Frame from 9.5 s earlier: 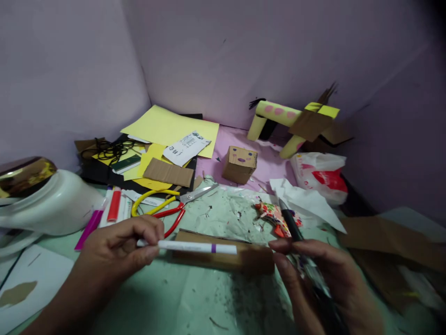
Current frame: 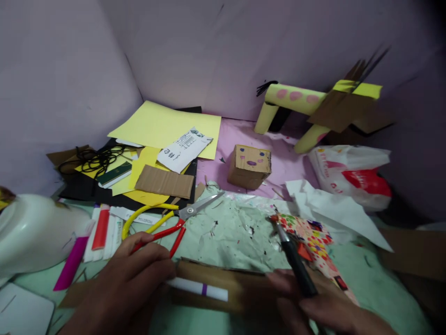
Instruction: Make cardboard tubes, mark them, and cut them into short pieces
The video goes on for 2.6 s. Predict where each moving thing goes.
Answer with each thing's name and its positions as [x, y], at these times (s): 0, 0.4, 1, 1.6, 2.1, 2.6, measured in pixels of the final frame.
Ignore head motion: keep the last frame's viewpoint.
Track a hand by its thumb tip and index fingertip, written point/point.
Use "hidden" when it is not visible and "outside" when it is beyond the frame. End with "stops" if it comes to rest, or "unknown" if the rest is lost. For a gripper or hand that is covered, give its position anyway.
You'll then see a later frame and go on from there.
brown cardboard tube: [222, 287] [240, 293] stops
black pen: hidden [364, 321] outside outside outside outside

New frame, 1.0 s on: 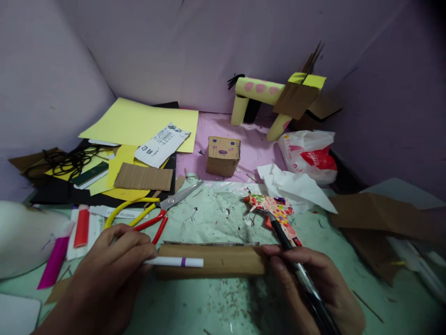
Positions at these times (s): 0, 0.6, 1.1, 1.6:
black pen: [301, 274] [300, 275] [299, 274] [268, 296]
right hand: [276, 259]/[283, 257] [275, 261]/[282, 257] [277, 262]/[282, 258] [241, 299]/[230, 275]

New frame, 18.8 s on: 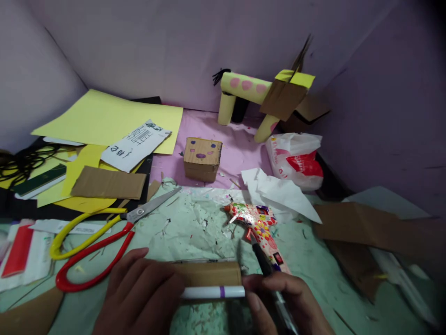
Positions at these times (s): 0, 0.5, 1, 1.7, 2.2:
black pen: hidden hidden [267, 251] [240, 253] [240, 253]

